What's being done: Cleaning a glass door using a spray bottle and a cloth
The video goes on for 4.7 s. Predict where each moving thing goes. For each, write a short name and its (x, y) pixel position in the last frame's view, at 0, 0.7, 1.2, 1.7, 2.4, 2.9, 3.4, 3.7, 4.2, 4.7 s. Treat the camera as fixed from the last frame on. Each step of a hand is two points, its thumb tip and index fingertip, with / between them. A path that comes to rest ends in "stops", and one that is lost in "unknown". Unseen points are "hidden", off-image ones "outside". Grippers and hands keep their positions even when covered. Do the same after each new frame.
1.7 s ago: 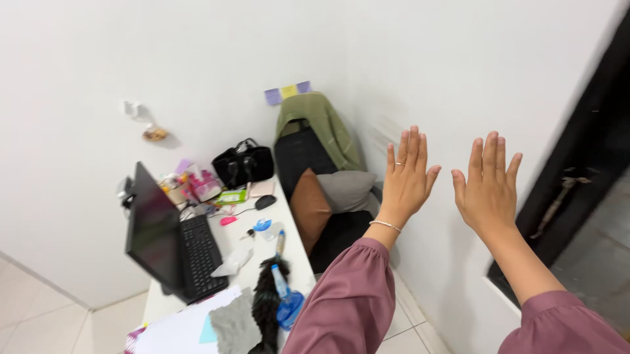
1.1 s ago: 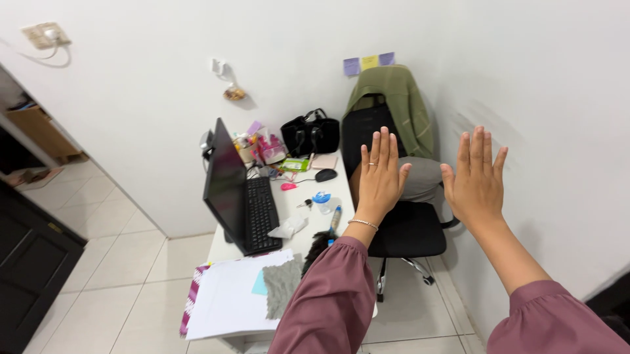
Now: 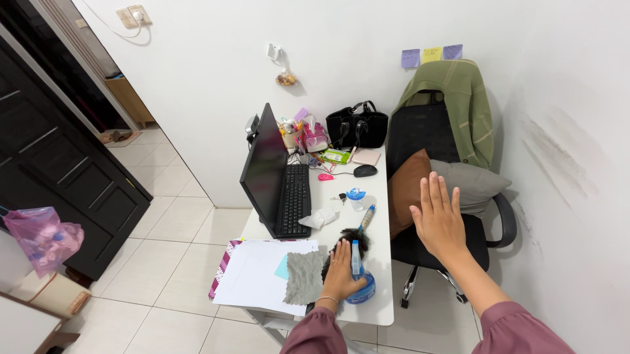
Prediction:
blue spray bottle: (359, 276) (357, 269) (308, 255) (279, 269) (308, 249) (460, 230) outside outside outside outside
gray and pink cloth: (305, 277) (305, 277) (310, 272) (314, 268) (341, 251) (505, 225) outside hidden hidden hidden
left hand: (365, 278)/(348, 241) (362, 255)/(358, 249) (312, 236)/(309, 230) (282, 246)/(280, 245) (313, 228)/(310, 224) (476, 210)/(478, 203) outside outside outside outside
right hand: (411, 208)/(424, 179) (380, 232)/(384, 204) (327, 249)/(323, 229) (320, 305)/(314, 284) (354, 227)/(355, 229) (514, 214)/(525, 209) outside unknown

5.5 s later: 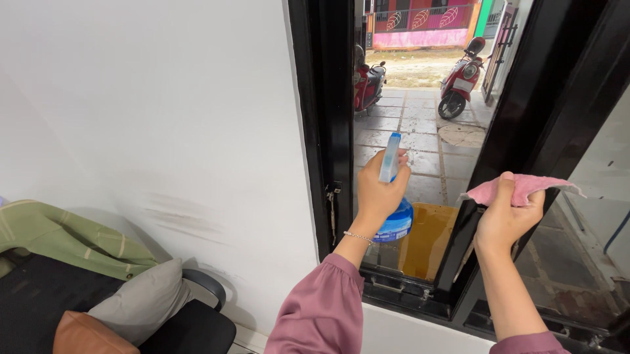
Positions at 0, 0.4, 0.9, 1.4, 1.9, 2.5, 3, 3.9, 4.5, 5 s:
blue spray bottle: (392, 198) (403, 175) (397, 172) (365, 189) (354, 219) (352, 228) (352, 223) (371, 219) (365, 229) (348, 217)
gray and pink cloth: (518, 188) (518, 188) (518, 189) (516, 184) (486, 128) (477, 126) (472, 107) (419, 203) (443, 174) (444, 178)
left hand: (402, 167)/(406, 155) (416, 140)/(422, 131) (406, 134)/(412, 125) (373, 153)/(378, 145) (361, 186)/(365, 179) (356, 200)/(361, 193) (355, 198)/(360, 192) (376, 194)/(378, 185) (369, 204)/(371, 197) (354, 194)/(359, 187)
right hand: (511, 177)/(512, 188) (510, 178)/(509, 190) (511, 178)/(511, 190) (506, 175)/(508, 186) (468, 151)/(474, 104) (426, 145)/(458, 100) (444, 106)/(449, 76) (400, 215)/(392, 197) (411, 178)/(420, 156) (421, 175)/(442, 160)

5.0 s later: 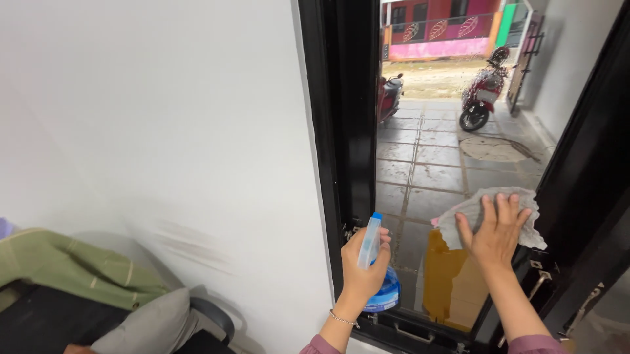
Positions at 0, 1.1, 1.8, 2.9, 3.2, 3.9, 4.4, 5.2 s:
blue spray bottle: (377, 271) (374, 267) (377, 274) (369, 284) (359, 285) (368, 281) (372, 282) (381, 291)
gray and pink cloth: (489, 218) (454, 122) (515, 79) (415, 142) (436, 97) (412, 239) (496, 130) (517, 134)
left hand: (384, 243)/(389, 234) (381, 240)/(384, 231) (382, 245)/(386, 236) (372, 257)/(375, 247) (365, 258)/(366, 246) (373, 257)/(376, 245) (376, 257)/(381, 246) (388, 264)/(392, 253)
right hand: (460, 212)/(486, 197) (412, 150)/(424, 102) (469, 102)/(496, 41) (395, 171)/(388, 135) (398, 133)/(406, 74) (403, 260)/(389, 236) (448, 142)/(477, 101) (462, 166)/(486, 104)

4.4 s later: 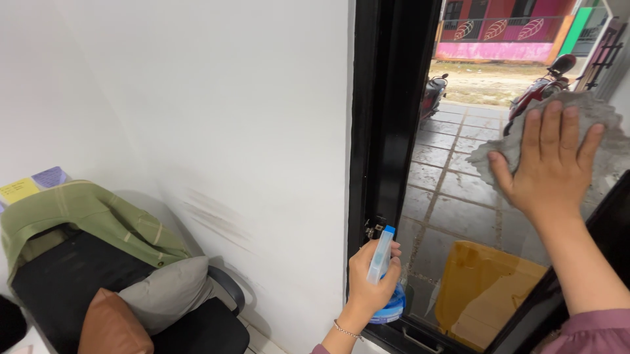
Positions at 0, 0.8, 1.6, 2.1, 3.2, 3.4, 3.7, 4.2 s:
blue spray bottle: (384, 283) (392, 293) (386, 289) (389, 286) (384, 296) (381, 298) (366, 296) (360, 293)
gray and pink cloth: (549, 146) (573, 154) (551, 136) (495, 256) (459, 245) (455, 228) (449, 174) (427, 258)
left hand: (393, 259)/(399, 249) (405, 268)/(410, 258) (397, 265)/(403, 254) (398, 262)/(404, 252) (393, 270)/(398, 259) (390, 272)/(395, 260) (376, 271)/(380, 258) (367, 268)/(372, 257)
right hand: (491, 152)/(533, 111) (501, 180)/(542, 116) (549, 149)/(562, 114) (464, 255)/(479, 232) (444, 259)/(427, 234) (473, 233)/(428, 218) (425, 179)/(427, 149) (409, 273)/(402, 245)

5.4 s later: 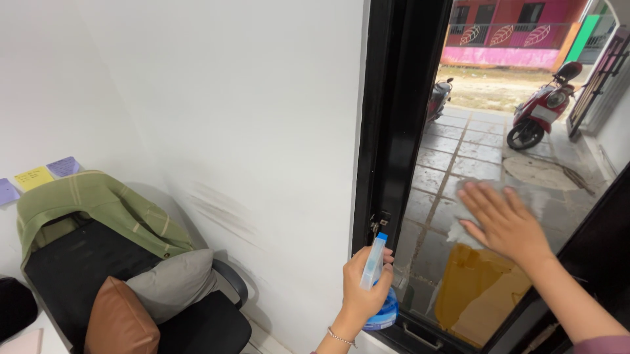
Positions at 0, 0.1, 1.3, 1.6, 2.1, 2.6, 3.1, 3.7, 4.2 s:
blue spray bottle: (377, 289) (374, 289) (370, 280) (374, 283) (383, 289) (392, 290) (381, 296) (372, 272) (371, 258)
gray and pink cloth: (487, 213) (533, 186) (592, 73) (580, 95) (490, 211) (578, 162) (589, 139) (485, 94) hidden
left hand: (386, 265)/(391, 255) (383, 264)/(388, 254) (378, 256)/(383, 248) (382, 259)/(387, 251) (392, 266)/(397, 257) (400, 268)/(406, 258) (388, 274)/(393, 268) (379, 250)/(384, 240) (381, 235)/(385, 227)
right hand: (459, 222)/(461, 186) (486, 192)/(505, 155) (556, 80)/(613, 16) (539, 97)/(596, 42) (467, 226)/(461, 189) (520, 164)/(555, 125) (541, 142)/(585, 94) (444, 108)/(446, 62) unknown

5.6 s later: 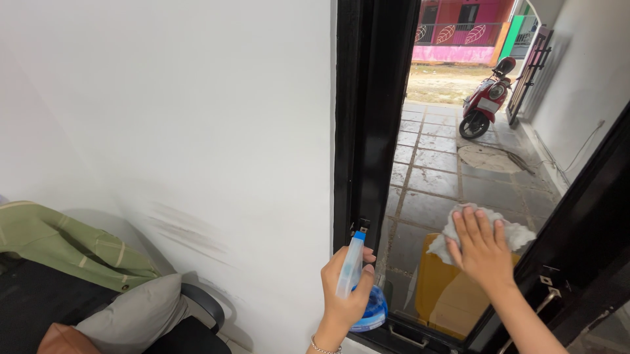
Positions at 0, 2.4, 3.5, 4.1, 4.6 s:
blue spray bottle: (360, 290) outside outside hidden hidden
gray and pink cloth: (479, 234) (244, 298) outside (376, 247) (538, 195)
left hand: (368, 265)/(372, 255) outside outside (304, 352)/(268, 308) (396, 308)/(375, 261)
right hand: (445, 236)/(458, 208) (249, 291)/(244, 267) outside (398, 234)/(392, 249) (505, 203)/(531, 166)

